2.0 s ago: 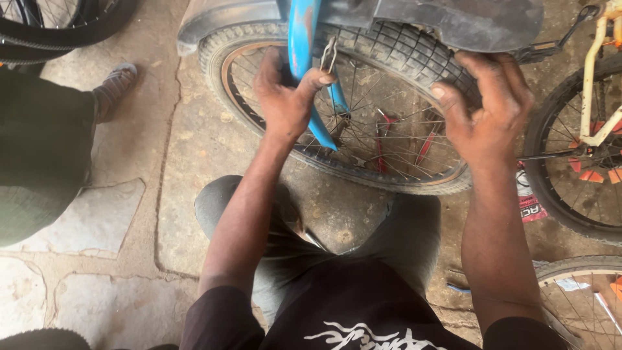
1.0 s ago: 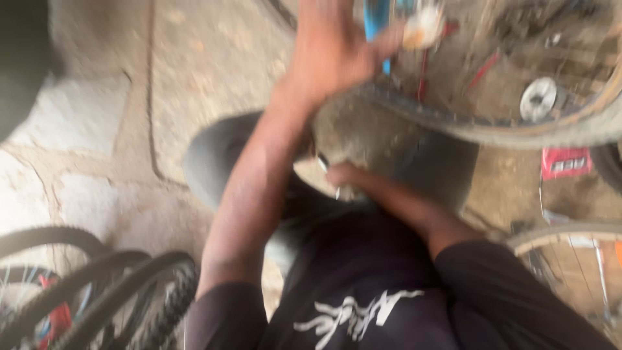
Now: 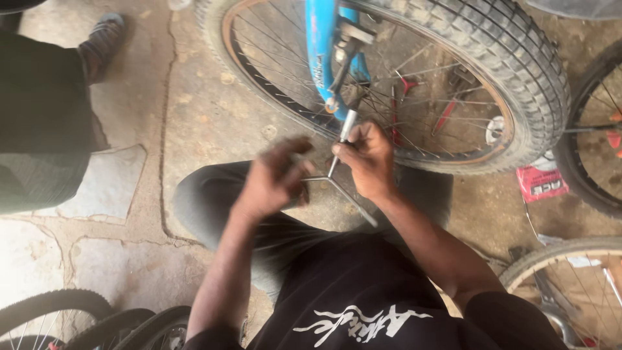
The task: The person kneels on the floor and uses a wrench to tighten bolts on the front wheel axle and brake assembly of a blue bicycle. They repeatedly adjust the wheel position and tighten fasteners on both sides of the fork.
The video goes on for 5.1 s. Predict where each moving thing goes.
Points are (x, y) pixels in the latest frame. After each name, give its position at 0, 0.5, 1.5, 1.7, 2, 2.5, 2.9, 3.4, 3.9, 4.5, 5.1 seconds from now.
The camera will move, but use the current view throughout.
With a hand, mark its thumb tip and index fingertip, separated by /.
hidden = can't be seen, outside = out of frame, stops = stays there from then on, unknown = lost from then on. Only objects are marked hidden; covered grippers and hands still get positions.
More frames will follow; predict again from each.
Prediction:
Y-shaped metal socket wrench: (329, 178) (314, 183) (289, 144) (294, 145) (289, 143) (292, 148) (313, 153) (341, 152) (337, 154) (342, 146) (328, 135)
blue bicycle with grey mudguard: (374, 68) (374, 68) (377, 48) (379, 50) (371, 50) (367, 53) (370, 52) (370, 52) (380, 46) (384, 44) (386, 42)
left hand: (312, 166)/(309, 143) (319, 175)/(316, 192) (294, 123)/(314, 123) (298, 124)/(315, 122) (298, 125)/(308, 118) (312, 134)/(316, 124) (327, 135)/(335, 127) (353, 126)/(319, 70) (356, 102)/outside (352, 97)/outside (350, 103)/(334, 4)
right hand: (337, 147)/(349, 138) (351, 129)/(359, 113) (365, 60)/(381, 35) (363, 58)/(386, 18) (348, 87)/(375, 30) (364, 80)/(389, 37) (325, 149)/(330, 131) (317, 143)/(322, 118) (323, 140)/(322, 102) (329, 129)/(320, 96) (320, 117)/(309, 106)

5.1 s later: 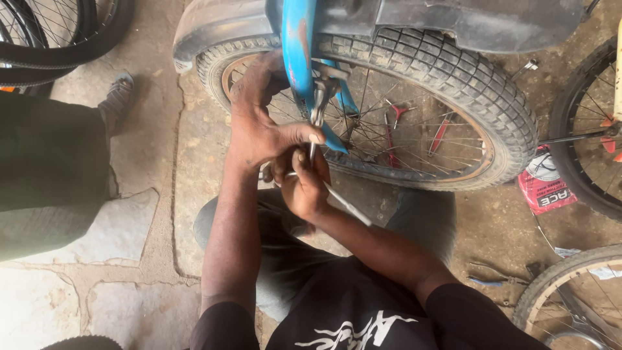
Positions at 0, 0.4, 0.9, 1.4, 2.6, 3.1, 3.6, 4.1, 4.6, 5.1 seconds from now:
Y-shaped metal socket wrench: (312, 173) (322, 184) (328, 187) (333, 193) (329, 194) (330, 193) stops
blue bicycle with grey mudguard: (355, 87) (358, 91) (363, 96) (367, 99) (365, 92) (368, 98) (365, 97) (365, 99) (374, 97) (370, 85)
left hand: (322, 145)/(300, 65) (328, 141)/(303, 80) (332, 138)/(306, 76) (339, 142)/(299, 65) (336, 131)/(305, 69) (338, 134)/(306, 75) (345, 138)/(308, 69) (346, 136)/(305, 66) (347, 140)/(307, 64) (345, 115)/(301, 68)
right hand: (304, 157)/(295, 148) (326, 168)/(308, 153) (327, 167)/(302, 159) (334, 171)/(309, 181) (325, 172)/(305, 182) (339, 174)/(303, 164) (339, 173)/(308, 171) (335, 171)/(302, 172) (333, 172)/(300, 162) (334, 168)/(306, 172)

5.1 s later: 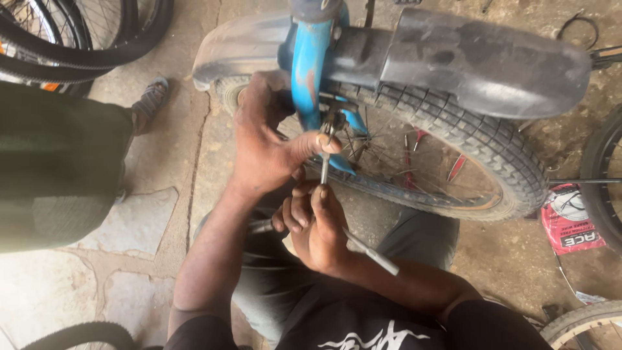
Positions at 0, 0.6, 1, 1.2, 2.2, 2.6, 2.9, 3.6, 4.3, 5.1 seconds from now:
Y-shaped metal socket wrench: (322, 211) (331, 202) (308, 213) (295, 237) (427, 229) (389, 176) (402, 207) (403, 178) (378, 200) (343, 211)
blue bicycle with grey mudguard: (369, 112) (361, 98) (377, 116) (379, 121) (371, 130) (375, 131) (376, 134) (372, 133) (364, 135) (361, 111)
left hand: (335, 144)/(298, 92) (339, 140)/(296, 92) (334, 153)/(299, 87) (342, 170)/(310, 86) (343, 110)/(297, 90) (344, 115)/(298, 88) (347, 128)/(298, 93) (341, 115)/(298, 94) (335, 127)/(300, 88) (342, 97)/(294, 86)
right hand: (327, 190)/(299, 191) (325, 189)/(300, 194) (297, 206)/(274, 190) (276, 240)/(262, 226) (409, 205)/(423, 197) (380, 165)/(383, 152) (391, 189)/(402, 178) (388, 167)/(392, 153) (370, 200)/(368, 190) (335, 199)/(340, 185)

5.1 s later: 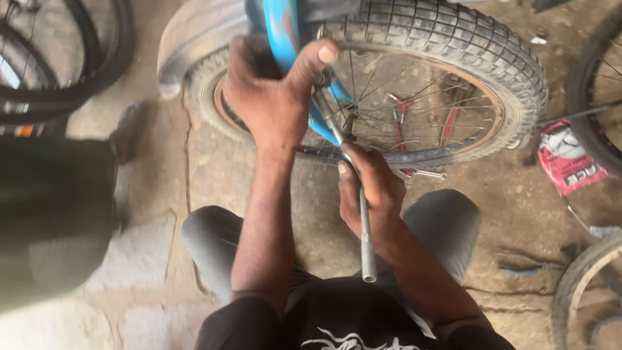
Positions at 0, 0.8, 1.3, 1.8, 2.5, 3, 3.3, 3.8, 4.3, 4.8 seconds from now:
Y-shaped metal socket wrench: (356, 170) (307, 156) (302, 166) (302, 165) (305, 174) (315, 185) (316, 190) (313, 176) (306, 168) (332, 192)
blue bicycle with grey mudguard: (350, 63) (343, 83) (352, 101) (346, 88) (358, 91) (358, 96) (356, 94) (357, 92) (362, 91) (362, 76)
left hand: (329, 50)/(281, 58) (303, 76)/(312, 82) (321, 95)/(335, 101) (316, 85)/(333, 91) (325, 90)/(338, 100) (333, 84)/(344, 93) (330, 82)/(343, 92) (329, 86)/(345, 93) (328, 92)/(342, 98) (329, 72)/(345, 80)
right hand: (345, 163)/(348, 143) (330, 154)/(341, 132) (328, 168)/(340, 155) (326, 167)/(339, 154) (331, 180)/(338, 163) (328, 174)/(344, 166) (331, 183)/(344, 173) (337, 164)/(346, 158) (329, 169)/(346, 160) (351, 175)/(370, 167)

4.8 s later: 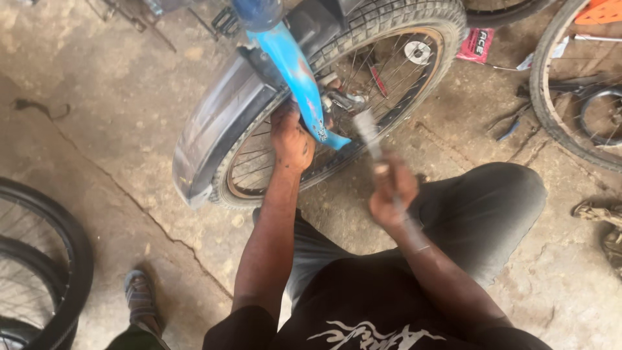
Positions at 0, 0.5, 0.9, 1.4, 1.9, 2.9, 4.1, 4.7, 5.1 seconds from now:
Y-shaped metal socket wrench: (389, 180) (403, 67) (392, 56) (402, 117) (411, 189) (410, 195) stops
blue bicycle with grey mudguard: (321, 89) (323, 80) (319, 83) (318, 94) (320, 110) (310, 100) (333, 111) (331, 113) (327, 106)
left hand: (294, 104)/(310, 101) (288, 101)/(309, 94) (287, 104)/(310, 99) (286, 106)/(306, 109) (330, 141)/(304, 108) (299, 136)/(252, 113) (293, 96)/(267, 84) (302, 110)/(275, 104) (280, 108)/(256, 100)
right hand: (373, 163)/(382, 146) (362, 94)/(375, 95) (347, 84)/(365, 90) (349, 101)/(368, 109) (406, 172)/(405, 172) (457, 55)/(452, 52) (489, 82)/(467, 78) (476, 48)/(471, 64) (482, 96)/(466, 99)

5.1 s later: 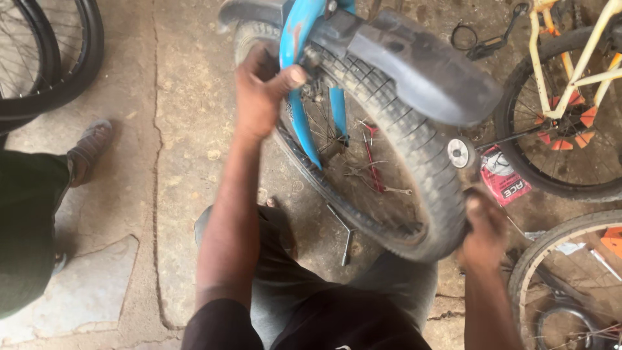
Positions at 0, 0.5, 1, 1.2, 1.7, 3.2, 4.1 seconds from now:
blue bicycle with grey mudguard: (345, 107) (345, 98) (343, 97) (338, 98) (342, 98) (325, 129) (360, 103)
left hand: (302, 72)/(295, 57) (265, 84)/(282, 51) (271, 87)/(278, 59) (273, 88)/(278, 61) (242, 65)/(280, 46) (241, 53)/(266, 57) (288, 49)/(293, 53)
right hand: (476, 204)/(464, 199) (406, 42)/(381, 21) (372, 32)/(338, 14) (367, 34)/(332, 16) (403, 14)/(394, 7) unknown

